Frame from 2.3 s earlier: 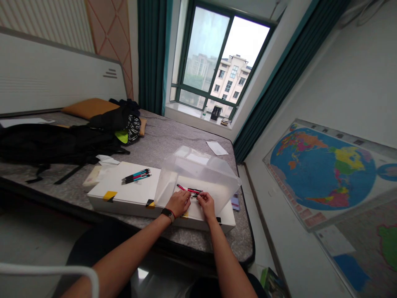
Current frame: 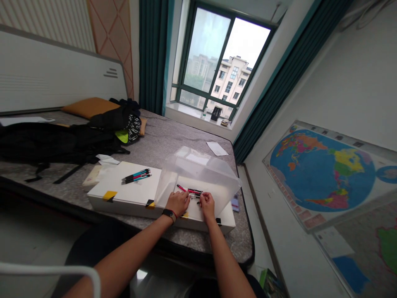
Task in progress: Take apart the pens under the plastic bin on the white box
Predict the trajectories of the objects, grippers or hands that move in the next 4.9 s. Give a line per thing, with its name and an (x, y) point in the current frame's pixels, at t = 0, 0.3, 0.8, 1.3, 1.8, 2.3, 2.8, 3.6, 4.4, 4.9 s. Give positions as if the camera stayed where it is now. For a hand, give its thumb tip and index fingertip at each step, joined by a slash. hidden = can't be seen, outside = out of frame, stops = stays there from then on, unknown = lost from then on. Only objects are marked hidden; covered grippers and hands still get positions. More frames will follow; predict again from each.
right hand: (201, 195)/(203, 195) (201, 196)/(202, 196) (201, 196)/(205, 189) (198, 196)/(197, 198) (201, 196)/(200, 195) (198, 197)/(197, 194) (199, 198)/(198, 197) (205, 193)/(203, 194) (200, 196)/(209, 186) (199, 197)/(200, 196)

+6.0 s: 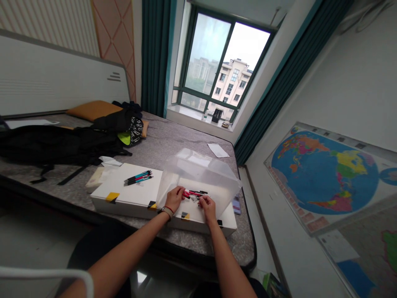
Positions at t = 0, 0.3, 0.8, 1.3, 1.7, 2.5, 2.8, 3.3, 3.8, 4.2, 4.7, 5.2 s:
left hand: (184, 189)/(186, 191) (186, 190)/(186, 191) (190, 198)/(190, 196) (190, 200)/(191, 198) (190, 200)/(191, 199) (190, 198)/(189, 198) (190, 198)/(191, 196) (187, 190)/(188, 191) (184, 194)/(186, 186) (184, 195)/(188, 195) (153, 199)/(158, 199) (142, 188)/(140, 183)
right hand: (201, 198)/(200, 199) (197, 198)/(196, 196) (199, 198)/(198, 197) (202, 197)/(200, 194) (203, 196)/(202, 194) (205, 195)/(205, 194) (205, 195)/(204, 194) (206, 195)/(206, 194) (205, 195)/(210, 189) (204, 197)/(201, 196) (205, 197)/(202, 202) (205, 197)/(202, 205)

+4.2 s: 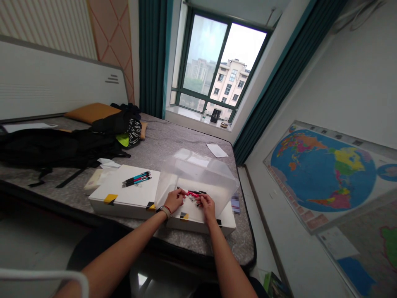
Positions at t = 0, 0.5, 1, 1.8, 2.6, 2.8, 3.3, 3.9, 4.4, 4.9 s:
teal pen with black grip: (136, 178) (136, 178) (136, 178) (138, 176) (144, 195) (170, 206) (192, 190) (190, 196) (190, 198) (188, 199)
left hand: (183, 196)/(187, 195) (151, 199)/(156, 199) (141, 189)/(138, 184) (139, 184)/(141, 180) (142, 199)/(144, 190) (165, 212)/(169, 203) (194, 188)/(189, 188) (189, 197)/(187, 191) (187, 200)/(189, 199) (187, 201)/(186, 198)
right hand: (202, 197)/(200, 196) (203, 197)/(200, 202) (203, 197)/(200, 205) (201, 199)/(197, 207) (199, 199)/(196, 206) (199, 198)/(196, 206) (201, 196)/(195, 199) (203, 195)/(199, 205) (201, 197)/(199, 207) (199, 198)/(198, 203)

